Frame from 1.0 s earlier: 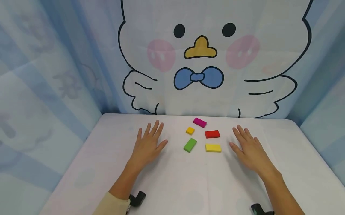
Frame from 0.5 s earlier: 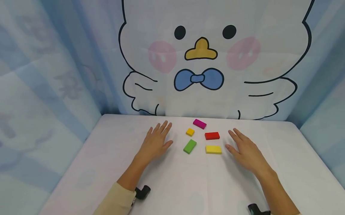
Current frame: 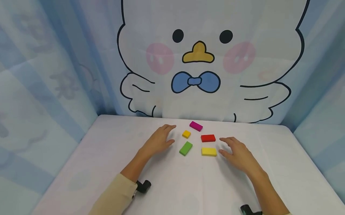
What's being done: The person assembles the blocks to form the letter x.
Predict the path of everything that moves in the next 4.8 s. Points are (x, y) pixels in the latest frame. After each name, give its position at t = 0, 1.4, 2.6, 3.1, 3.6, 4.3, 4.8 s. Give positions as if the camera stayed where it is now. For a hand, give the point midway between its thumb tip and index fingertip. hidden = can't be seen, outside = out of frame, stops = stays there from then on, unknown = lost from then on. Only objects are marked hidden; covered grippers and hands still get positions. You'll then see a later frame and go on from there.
small orange-yellow square block: (187, 134) (187, 134) (185, 134) (188, 138) (190, 145) (192, 155) (194, 160)
left hand: (176, 133) (189, 133) (189, 134) (191, 138) (193, 146) (196, 157) (198, 162)
right hand: (219, 145) (213, 152) stops

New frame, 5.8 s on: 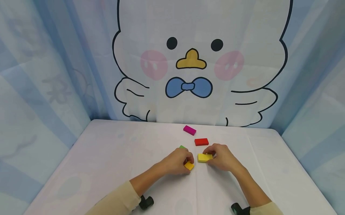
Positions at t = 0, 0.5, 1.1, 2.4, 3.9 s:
yellow rectangular block: (205, 158) (206, 159) (208, 164) (203, 173) (201, 175)
left hand: (192, 167) (190, 168) (186, 178) unknown
right hand: (206, 158) (206, 159) (208, 165) (204, 174) (201, 177)

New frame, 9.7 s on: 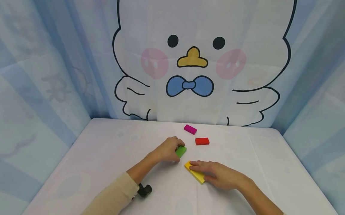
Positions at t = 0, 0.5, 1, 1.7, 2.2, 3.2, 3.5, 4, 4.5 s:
green rectangular block: (181, 152) (178, 155) (176, 158) (176, 165) (177, 170) (180, 173) stops
left hand: (183, 153) (181, 155) (179, 159) (180, 166) (181, 172) stops

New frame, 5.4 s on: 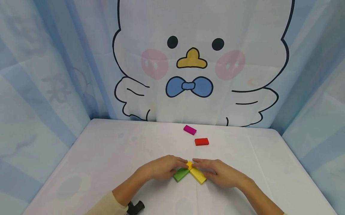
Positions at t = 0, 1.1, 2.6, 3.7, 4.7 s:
right hand: (199, 169) (204, 155) (204, 140) stops

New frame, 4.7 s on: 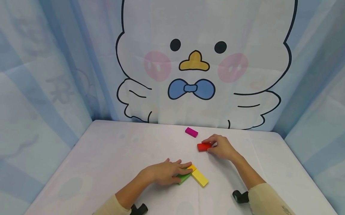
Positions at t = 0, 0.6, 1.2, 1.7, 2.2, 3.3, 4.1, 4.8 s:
red rectangular block: (204, 146) (204, 153) (202, 158) (201, 160) stops
right hand: (206, 145) (205, 151) (203, 156) (201, 159) (199, 160) (199, 160) (199, 160) (201, 158)

